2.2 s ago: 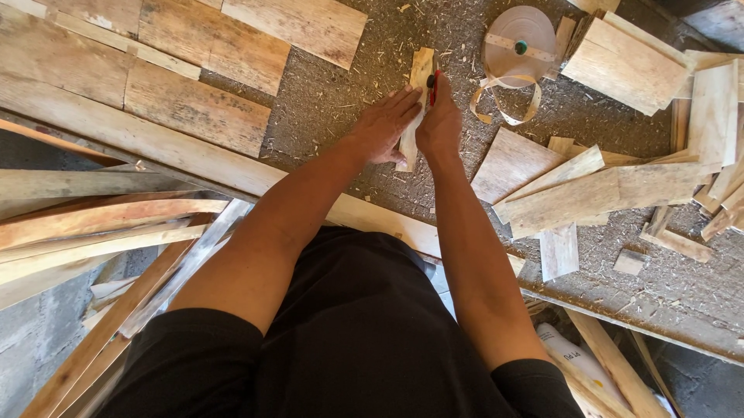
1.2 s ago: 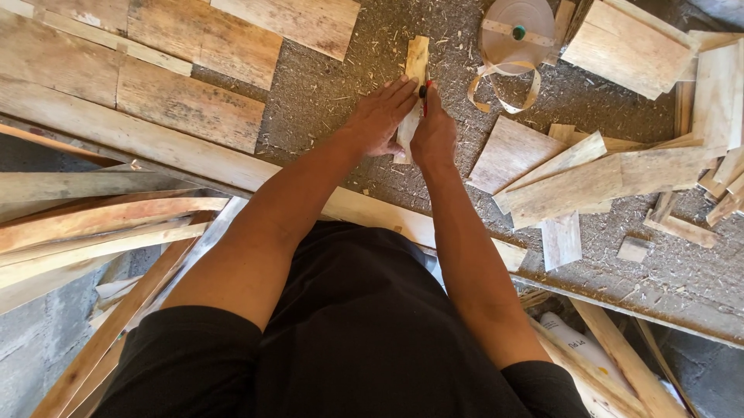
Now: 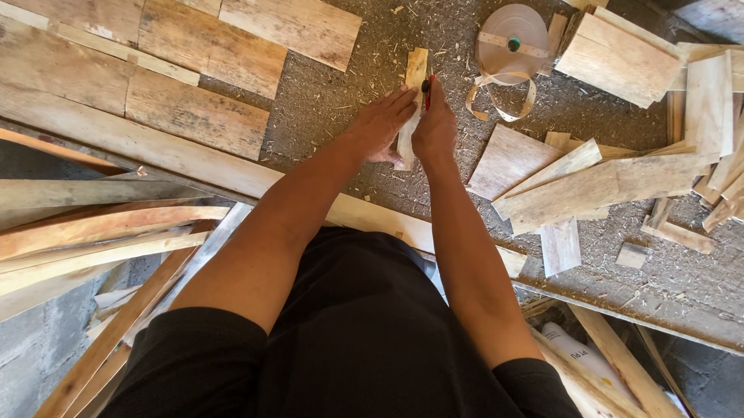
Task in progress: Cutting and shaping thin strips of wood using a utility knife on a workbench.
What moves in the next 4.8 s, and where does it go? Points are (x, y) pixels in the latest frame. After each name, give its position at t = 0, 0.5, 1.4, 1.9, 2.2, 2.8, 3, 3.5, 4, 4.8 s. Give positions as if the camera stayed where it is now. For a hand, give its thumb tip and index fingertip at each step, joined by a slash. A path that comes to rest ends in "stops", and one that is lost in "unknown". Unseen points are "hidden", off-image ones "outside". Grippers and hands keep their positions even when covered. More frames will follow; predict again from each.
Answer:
red utility knife: (429, 89) (430, 85) (425, 98) (427, 104) (426, 103) (434, 90) (429, 90) (425, 102) (421, 117) (436, 169)
right hand: (429, 112)/(437, 78) (431, 108)/(438, 75) (425, 114)/(429, 89) (430, 117)/(434, 89) (428, 117)/(432, 90) (435, 111)/(440, 77) (429, 108)/(437, 76) (427, 122)/(429, 93) (420, 133)/(424, 106) (433, 187)/(444, 158)

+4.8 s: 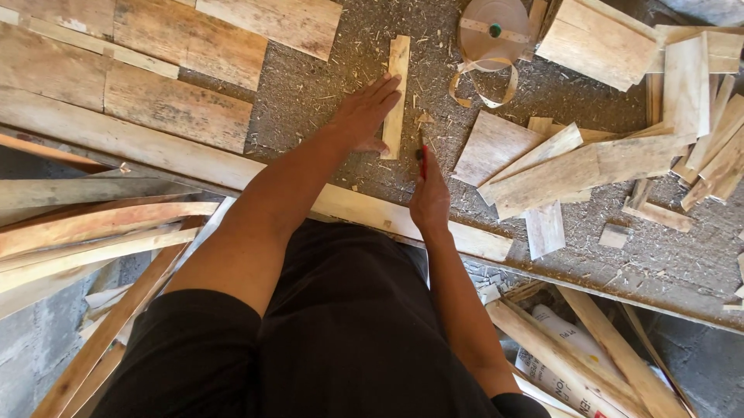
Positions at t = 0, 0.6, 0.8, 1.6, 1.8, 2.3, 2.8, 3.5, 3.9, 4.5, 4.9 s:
red utility knife: (423, 158) (443, 163) (442, 163) (445, 162) (444, 159) (419, 109) (420, 76) stops
left hand: (383, 154)/(399, 89) (413, 135)/(392, 111) (404, 137)/(386, 107) (392, 128)/(386, 112) (390, 144)/(398, 101) (381, 153)/(396, 103) (386, 160)/(404, 107) (389, 164)/(408, 108) stops
right hand: (421, 177)/(430, 147) (440, 178)/(447, 154) (439, 179)/(449, 154) (441, 179)/(448, 154) (441, 175)/(454, 149) (415, 122)/(427, 94) (412, 104)/(430, 63) (412, 108)/(436, 66) (409, 110)/(433, 65) (409, 105)/(430, 67) (412, 104)/(429, 70)

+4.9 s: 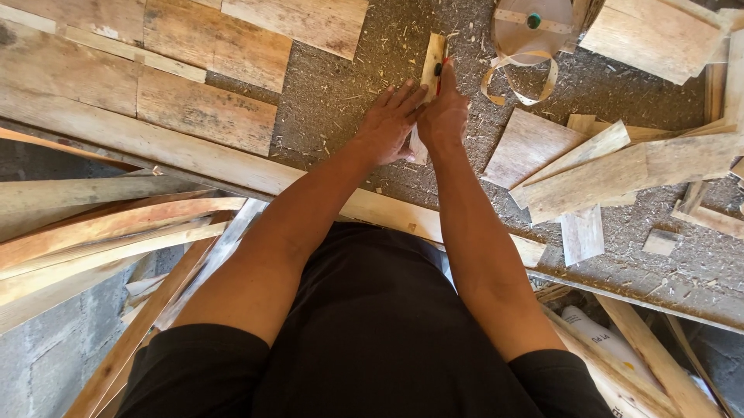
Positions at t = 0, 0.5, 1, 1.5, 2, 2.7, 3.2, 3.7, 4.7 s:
narrow pale wood strip: (427, 99) (427, 99) (430, 95) (431, 94) (431, 96) (431, 98) (430, 98) (422, 97) (410, 95)
red utility knife: (442, 71) (439, 86) (439, 103) (435, 119) (433, 137) (429, 158) (424, 176) (424, 196) (462, 165)
thin wood sliver offcut: hidden hidden hidden (443, 106) (443, 106) (443, 106) (443, 106) (448, 131) (442, 108)
left hand: (410, 161)/(429, 102) (412, 164)/(430, 105) (414, 161)/(432, 103) (411, 165)/(430, 105) (413, 162)/(432, 103) (416, 160)/(431, 103) (413, 158)/(430, 103) (408, 155)/(423, 101) (413, 155)/(397, 144)
right hand: (433, 98)/(451, 62) (432, 112)/(451, 78) (434, 130)/(447, 95) (425, 150)/(447, 113) (425, 165)/(442, 128) (423, 182)/(439, 148) (422, 201)/(433, 167) (425, 217)/(432, 182) (452, 185)/(472, 156)

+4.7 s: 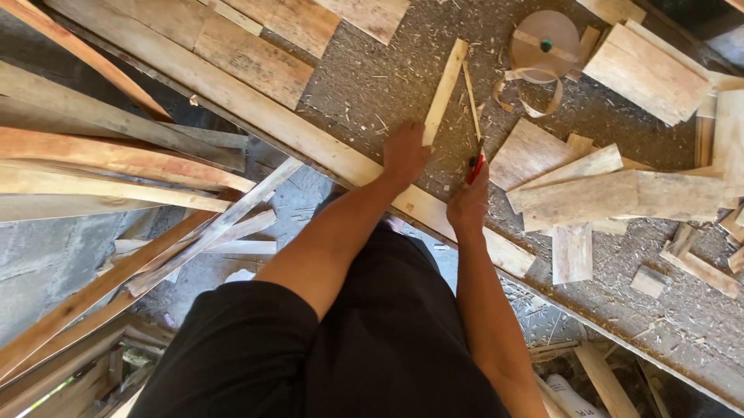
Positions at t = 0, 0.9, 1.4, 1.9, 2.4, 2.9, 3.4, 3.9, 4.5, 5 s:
red utility knife: (475, 167) (477, 134) (459, 121) (456, 90) (462, 67) (466, 67) (463, 67) (463, 70) (461, 78) (457, 85)
thin wood sliver offcut: (472, 101) (478, 90) (495, 102) stops
left hand: (434, 149)/(422, 136) (416, 108)/(439, 91) (420, 132)/(441, 89) (425, 127)/(444, 79) (420, 119)/(435, 91) (422, 125)/(438, 91) (423, 129)/(438, 90) (420, 128)/(445, 86) (422, 131)/(444, 86) (427, 128)/(450, 81)
right hand: (463, 184)/(486, 160) (474, 156)/(482, 128) (454, 141)/(473, 111) (451, 107)/(467, 78) (453, 85)/(476, 59) (450, 85)/(477, 59) (450, 86)/(472, 62) (451, 88)/(473, 67) (449, 96)/(472, 79) (450, 107)/(466, 80)

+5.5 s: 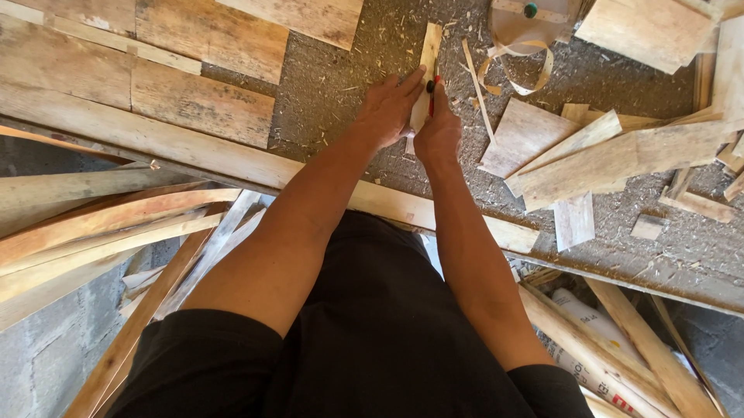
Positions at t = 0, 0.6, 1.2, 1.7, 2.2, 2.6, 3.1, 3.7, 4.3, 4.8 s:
narrow pale wood strip: (423, 89) (426, 89) (427, 89) (427, 89) (432, 88) (431, 90) (433, 89) (429, 90) (429, 90) (447, 87)
red utility knife: (434, 91) (431, 105) (428, 119) (426, 131) (427, 146) (423, 159) (422, 175) (473, 148) (478, 136) (478, 136)
left hand: (409, 139)/(424, 83) (413, 141)/(425, 81) (413, 138)/(423, 81) (413, 139)/(424, 81) (412, 140)/(426, 83) (412, 141)/(427, 81) (415, 142)/(426, 80) (407, 126)/(403, 89) (411, 142)/(404, 125) (395, 140)/(391, 124)
right hand: (430, 117)/(442, 80) (424, 136)/(437, 97) (425, 160)/(436, 116) (423, 167)/(435, 125) (425, 177)/(439, 140) (422, 192)/(434, 154) (420, 204)/(433, 172) (470, 175)/(480, 168) (423, 147)/(433, 145) (444, 143)/(445, 151)

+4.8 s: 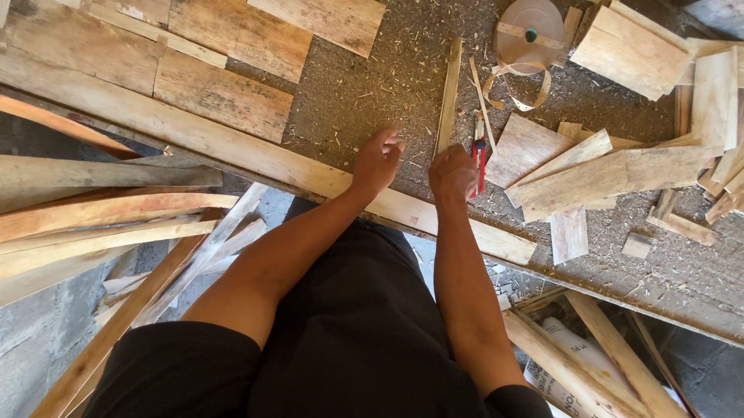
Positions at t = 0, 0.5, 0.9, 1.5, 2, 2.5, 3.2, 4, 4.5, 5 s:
narrow pale wood strip: (449, 99) (354, 105) (299, 104) (270, 85) (261, 81) (267, 82) (286, 74) (408, 81) stops
left hand: (399, 145)/(396, 130) (383, 123)/(385, 129) (328, 119)/(331, 122) (245, 108)/(233, 84) (244, 117)/(230, 82) (242, 118)/(234, 80) (248, 109)/(222, 78) (396, 119)/(396, 117) (396, 119)/(392, 121) (396, 130)/(410, 86)
right hand: (445, 151)/(445, 158) (400, 153)/(400, 147) (349, 140)/(347, 121) (320, 109)/(321, 95) (309, 108)/(310, 90) (325, 104)/(322, 86) (341, 110)/(342, 105) (419, 157)/(417, 153) (468, 172)/(489, 163) (472, 173)/(478, 167)

